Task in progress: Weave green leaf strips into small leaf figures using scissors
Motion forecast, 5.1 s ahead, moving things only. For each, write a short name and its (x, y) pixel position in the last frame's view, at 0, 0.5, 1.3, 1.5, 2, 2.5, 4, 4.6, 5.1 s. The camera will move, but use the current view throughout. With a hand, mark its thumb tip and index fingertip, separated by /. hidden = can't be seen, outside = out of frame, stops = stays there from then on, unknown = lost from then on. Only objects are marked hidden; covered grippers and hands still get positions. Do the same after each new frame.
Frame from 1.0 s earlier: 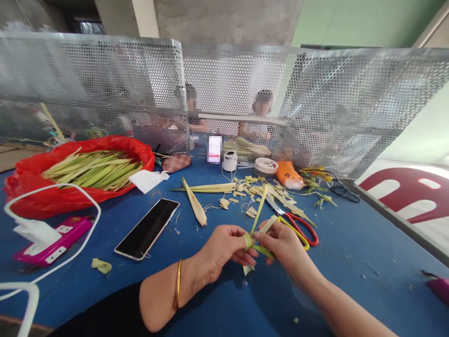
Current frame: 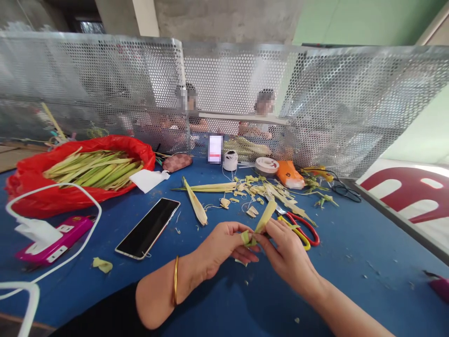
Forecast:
woven green leaf strip figure: (250, 239) (255, 233) (249, 231) (248, 229) (248, 228) (251, 229) (258, 245) (246, 227) (253, 228)
left hand: (261, 234)/(256, 238) (256, 239)/(263, 235) (251, 231)/(246, 226) (250, 233)/(244, 230) (249, 233)/(246, 231) (249, 231)/(246, 230) (253, 249)/(260, 250) (252, 232)/(252, 237) (253, 238)/(255, 236)
right hand: (258, 233)/(264, 245) (261, 230)/(266, 241) (266, 237)/(256, 238) (262, 235)/(258, 233) (263, 225)/(264, 235) (263, 232)/(264, 243) (256, 215)/(262, 224) (268, 201)/(267, 199) (256, 215)/(262, 231)

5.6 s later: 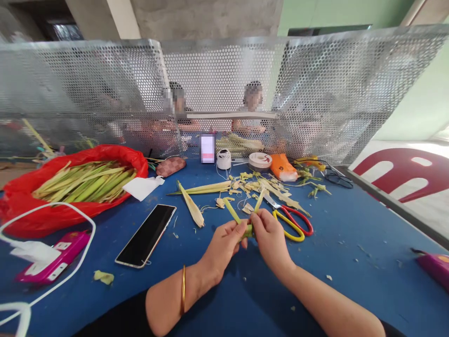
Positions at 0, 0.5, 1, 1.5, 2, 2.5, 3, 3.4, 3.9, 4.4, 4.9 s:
woven green leaf strip figure: (248, 229) (248, 231) (243, 229) (240, 233) (245, 238) (247, 238) (242, 235) (244, 233) (237, 228) (240, 235) (239, 233)
left hand: (249, 223)/(255, 225) (247, 219)/(253, 230) (242, 220)/(243, 232) (242, 222)/(240, 230) (246, 231)/(246, 237) (246, 228)/(245, 235) (245, 223)/(243, 236) (246, 222)/(247, 239) (235, 221)/(238, 232) (238, 217)/(240, 226) (236, 219)/(234, 227)
right hand: (251, 212)/(254, 225) (253, 210)/(257, 222) (243, 217)/(248, 226) (241, 222)/(243, 231) (244, 219)/(250, 232) (246, 215)/(246, 225) (239, 222)/(237, 226) (241, 221)/(240, 225) (235, 222)/(239, 234) (238, 226)/(241, 235) (239, 228)/(243, 236)

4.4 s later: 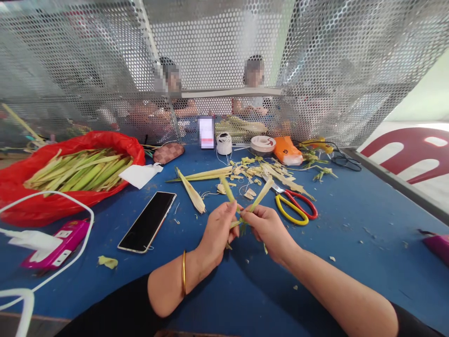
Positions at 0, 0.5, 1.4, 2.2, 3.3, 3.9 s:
woven green leaf strip figure: (241, 220) (240, 218) (237, 214) (241, 210) (245, 217) (242, 215)
left hand: (239, 202)/(241, 211) (237, 204)/(235, 212) (235, 201)/(232, 206) (242, 202)/(237, 222) (246, 208)/(242, 212) (241, 203)/(238, 210)
right hand: (239, 212)/(242, 220) (241, 213)/(244, 221) (241, 208)/(239, 210) (237, 212)/(242, 225) (248, 206)/(253, 218) (247, 204)/(249, 214)

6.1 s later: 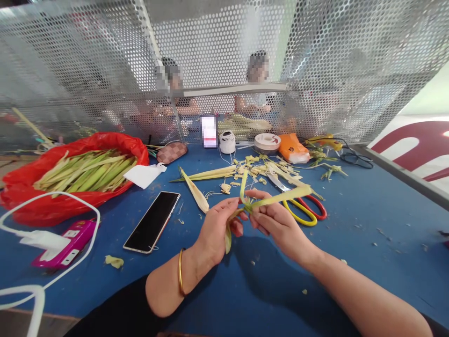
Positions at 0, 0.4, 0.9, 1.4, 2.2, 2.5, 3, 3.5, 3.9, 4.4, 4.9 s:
woven green leaf strip figure: (247, 207) (246, 209) (240, 207) (265, 228) (236, 215) (235, 210) (246, 216) (242, 213) (249, 217) (249, 217) (247, 214)
left hand: (242, 200)/(246, 204) (251, 210)/(249, 213) (242, 200)/(241, 207) (273, 237)/(271, 247) (241, 201)/(247, 209) (237, 201)/(245, 205) (249, 205)/(254, 215) (244, 208)/(247, 214) (255, 213)/(254, 217) (257, 213)/(260, 214) (251, 210)/(252, 209)
right hand: (252, 213)/(245, 201) (248, 214)/(245, 198) (255, 209)/(255, 217) (255, 214)/(261, 227) (248, 241)/(240, 239) (242, 248)/(229, 243) (260, 210)/(259, 216) (256, 218)/(252, 220) (253, 219)/(249, 221) (255, 207)/(260, 213) (253, 210)/(256, 217)

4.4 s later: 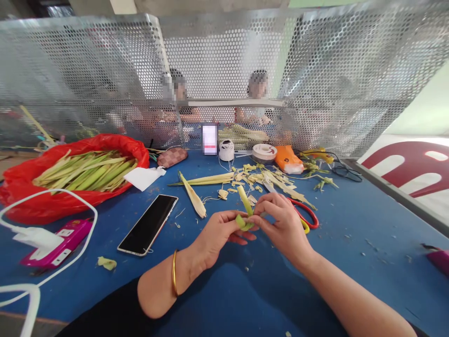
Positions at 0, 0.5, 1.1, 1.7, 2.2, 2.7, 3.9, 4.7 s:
woven green leaf strip figure: (245, 222) (243, 219) (244, 221) (245, 217) (247, 218) (248, 220) (248, 227) (257, 240)
left hand: (253, 218)/(256, 220) (248, 216)/(248, 215) (245, 217)/(244, 217) (249, 219)/(244, 216) (248, 221)/(242, 216) (248, 221)/(242, 215) (251, 240)/(253, 227) (269, 235)/(264, 248)
right hand: (251, 212)/(256, 218) (249, 215)/(251, 223) (244, 213)/(247, 218) (249, 213)/(250, 211) (253, 213)/(252, 216) (255, 216)/(263, 224) (247, 224)/(250, 234) (254, 213)/(255, 227)

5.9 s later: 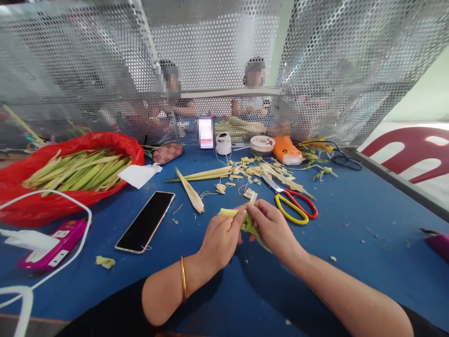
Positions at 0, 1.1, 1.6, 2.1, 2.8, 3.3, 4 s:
left hand: (245, 210)/(252, 210) (243, 206)/(254, 228) (241, 207)/(245, 224) (243, 207)/(246, 217) (246, 205)/(243, 222) (253, 224)/(251, 216) (253, 210)/(244, 233)
right hand: (246, 202)/(251, 216) (245, 202)/(250, 216) (248, 205)/(254, 215) (250, 205)/(253, 216) (247, 206)/(245, 210) (247, 205)/(250, 214) (253, 201)/(253, 210)

